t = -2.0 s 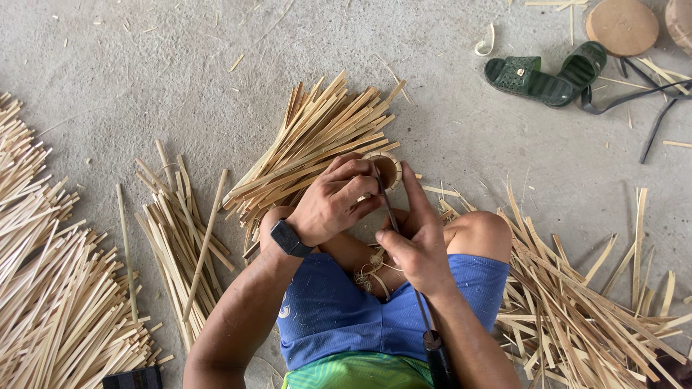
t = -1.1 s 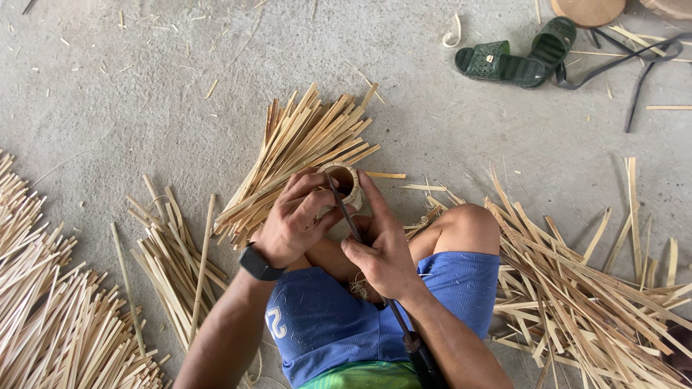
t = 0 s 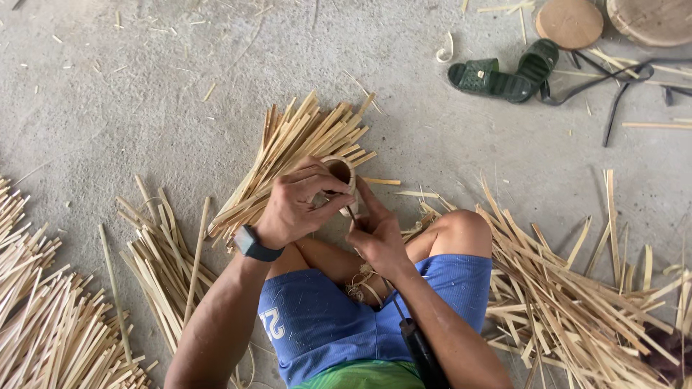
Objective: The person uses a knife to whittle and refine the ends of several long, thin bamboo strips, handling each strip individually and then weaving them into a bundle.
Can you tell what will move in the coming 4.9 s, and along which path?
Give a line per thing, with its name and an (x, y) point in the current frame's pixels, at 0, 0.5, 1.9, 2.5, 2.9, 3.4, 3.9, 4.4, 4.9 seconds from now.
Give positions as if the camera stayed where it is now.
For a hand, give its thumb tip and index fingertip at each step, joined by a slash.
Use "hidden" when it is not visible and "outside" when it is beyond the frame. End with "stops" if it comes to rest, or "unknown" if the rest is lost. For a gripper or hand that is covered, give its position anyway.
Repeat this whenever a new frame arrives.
long knife with black handle: (394, 299) (393, 292) (394, 290) (402, 341) (388, 350) stops
bamboo tube split into slats: (341, 184) (339, 176) (337, 173) (339, 160) (334, 161) (333, 158) (333, 162) (299, 161) (317, 177)
thin bamboo strip: hidden hidden hidden hidden hidden (505, 240) (538, 242) hidden hidden
left hand: (349, 201)/(346, 186) (342, 188)/(334, 173) (353, 195)/(339, 184) (340, 171)/(338, 147) (350, 180)/(340, 157) (343, 144)/(333, 133) (341, 138)/(331, 127) (264, 102)/(258, 93) (309, 170)/(302, 148)
right hand: (355, 235)/(361, 177) (346, 218)/(353, 177) (358, 226)/(362, 212) (318, 339)/(303, 289) (345, 195)/(359, 181) (578, 249)/(529, 252) (690, 255)/(649, 259) (688, 246)/(672, 249) (613, 278)/(632, 271)

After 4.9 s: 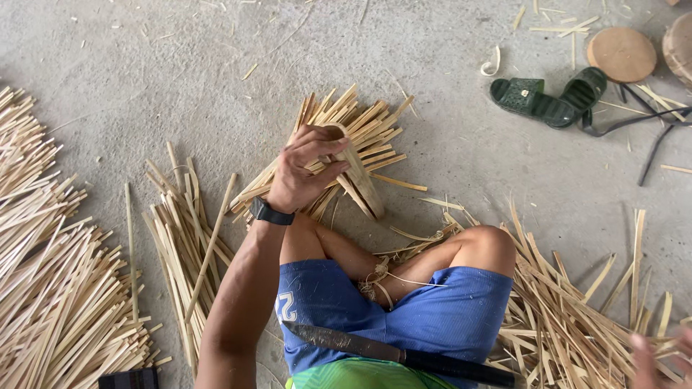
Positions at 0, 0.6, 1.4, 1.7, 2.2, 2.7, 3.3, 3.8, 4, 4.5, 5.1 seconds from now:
bamboo tube split into slats: (355, 175) (373, 188) (381, 183) (392, 186) (404, 192) (381, 195) (357, 174) (373, 192) (395, 212) (397, 242) (344, 230)
wide bamboo slat: hidden hidden hidden hidden hidden (457, 202) (500, 231) (463, 229) (470, 228) stops
left hand: (347, 167)/(346, 144) (368, 188)/(368, 153) (390, 183)/(389, 167) (391, 181)/(407, 156) (413, 218)/(410, 202) (369, 205)/(374, 201) (341, 168)/(338, 149) (381, 212)/(379, 188) (404, 242)/(403, 211) (398, 270)/(383, 250) (311, 249)/(306, 252)
right hand: (632, 320)/(651, 316) (399, 235)/(405, 211) (389, 188)/(391, 164) (385, 196)/(407, 176) (399, 207)/(412, 197) (488, 179)/(490, 178) (612, 226)/(592, 230) (527, 253)/(528, 246) (400, 242)/(418, 205) (388, 263)/(397, 253) (438, 254)/(447, 257)

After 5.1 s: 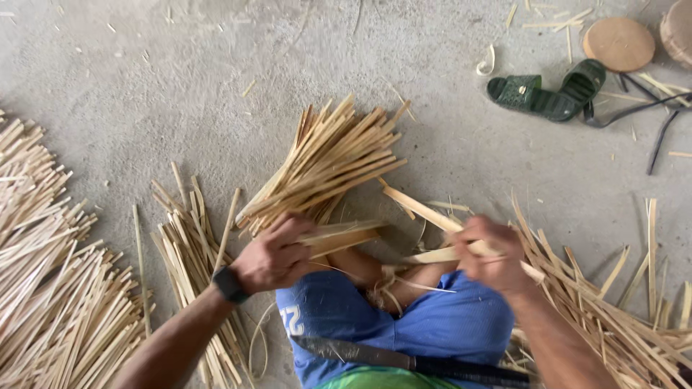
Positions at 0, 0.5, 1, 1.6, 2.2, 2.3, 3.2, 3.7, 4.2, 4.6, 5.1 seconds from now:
bamboo tube split into slats: (337, 236) (341, 215) (386, 221) (376, 248) (341, 215) (338, 207) (386, 217) (356, 232) (352, 250) (342, 253) (366, 251)
wide bamboo slat: (446, 255) (442, 224) (462, 233) stops
narrow bamboo slat: hidden hidden hidden hidden (486, 215) (499, 214) (470, 212) (444, 210) stops
left hand: (306, 257)/(301, 259) (342, 242)/(329, 227) (399, 245)/(391, 220) (382, 306)/(378, 300) (335, 219)/(324, 238) (329, 211)/(318, 228) (431, 111)/(406, 124) (374, 102)/(359, 134) (351, 142)/(344, 160) (320, 146)/(335, 154) (354, 141)/(361, 167)
right hand: (431, 252)/(440, 255) (499, 249)/(501, 245) (382, 243)/(384, 216) (404, 299)/(401, 296) (623, 212)/(596, 243) (667, 231)/(631, 254) (467, 181)/(460, 168) (382, 116)/(358, 137) (397, 149)/(380, 173) (395, 152)/(396, 153) (362, 157)/(364, 163)

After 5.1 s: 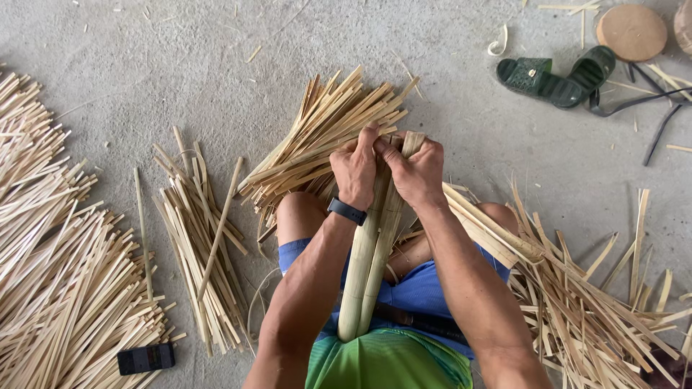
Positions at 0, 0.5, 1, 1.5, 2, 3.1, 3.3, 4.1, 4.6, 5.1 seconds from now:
bamboo tube split into slats: (374, 238) (413, 263) (395, 237) (435, 262) (433, 257) (407, 242) (397, 242) (405, 252) (324, 218) (277, 158)
left hand: (371, 125)/(375, 153) (295, 142)/(307, 164) (393, 128)/(398, 156) (283, 146)/(306, 158) (326, 126)/(332, 131) (423, 194)/(418, 178) (431, 187)/(426, 177) (435, 164)/(433, 158) (331, 144)/(323, 149) (308, 71)/(313, 89)
right hand: (379, 142)/(380, 148) (457, 173)/(464, 169) (404, 147)/(401, 144) (484, 179)/(479, 181) (476, 170)/(465, 178) (442, 146)/(434, 156) (428, 154)/(432, 151) (416, 181)/(426, 174) (520, 203)/(533, 201) (466, 179)/(474, 183)

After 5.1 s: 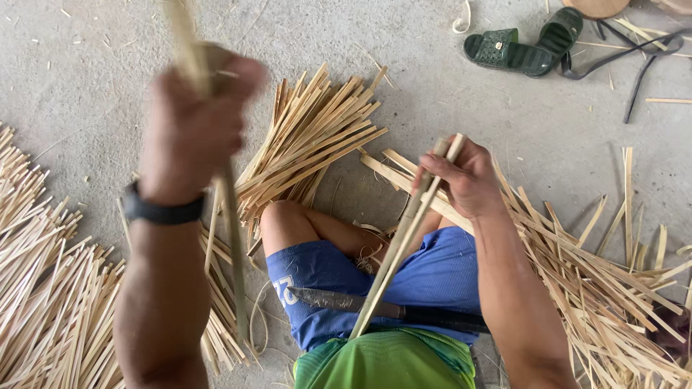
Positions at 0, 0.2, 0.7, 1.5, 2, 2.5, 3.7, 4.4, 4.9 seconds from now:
bamboo tube split into slats: (220, 162) (324, 197) (304, 193) (292, 214) (303, 200) (397, 86) (327, 192) (283, 224) (238, 119)
thin bamboo strip: hidden hidden hidden hidden hidden hidden (364, 245) (409, 236) (440, 180)
left hand: (234, 70)/(247, 89) (397, 140)/(394, 144) (361, 134)/(351, 143) (324, 159)/(326, 167) (327, 136)/(331, 139) (459, 25)/(457, 21) (370, 148)/(366, 148) (304, 182)/(310, 184) (273, 118)/(267, 107)
right hand: (425, 158)/(434, 161) (383, 165)/(383, 154) (367, 213)/(358, 199) (505, 158)/(509, 168) (565, 135)/(527, 141) (666, 219)/(578, 186) (371, 156)/(361, 171) (443, 182)/(432, 200) (448, 164)/(437, 171)

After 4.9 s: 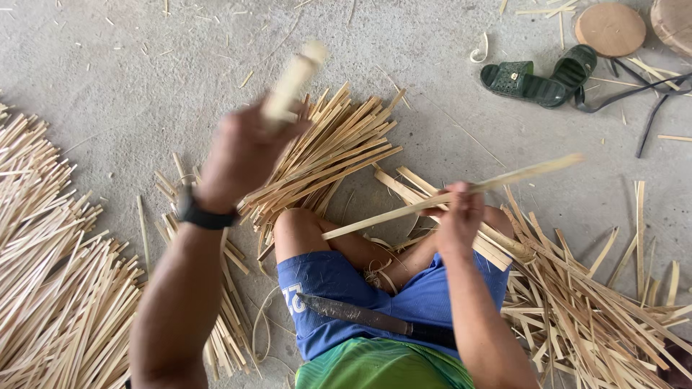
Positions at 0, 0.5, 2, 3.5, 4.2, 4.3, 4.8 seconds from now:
bamboo tube split into slats: (270, 124) (327, 187) (420, 236) stops
long pale bamboo strip: hidden hidden (415, 164) (311, 107) (367, 136) (370, 137) (390, 139)
left hand: (300, 126)/(294, 115) (367, 195)/(376, 186) (411, 158)/(418, 151) (327, 118)/(322, 96) (357, 102)/(376, 93) (362, 103)/(382, 92) (391, 109)/(402, 100)
right hand: (460, 182)/(448, 188) (381, 242)/(378, 230) (436, 149)/(436, 147) (505, 275)/(531, 268) (388, 261)/(391, 266) (391, 257)/(396, 266) (393, 257)/(390, 263)

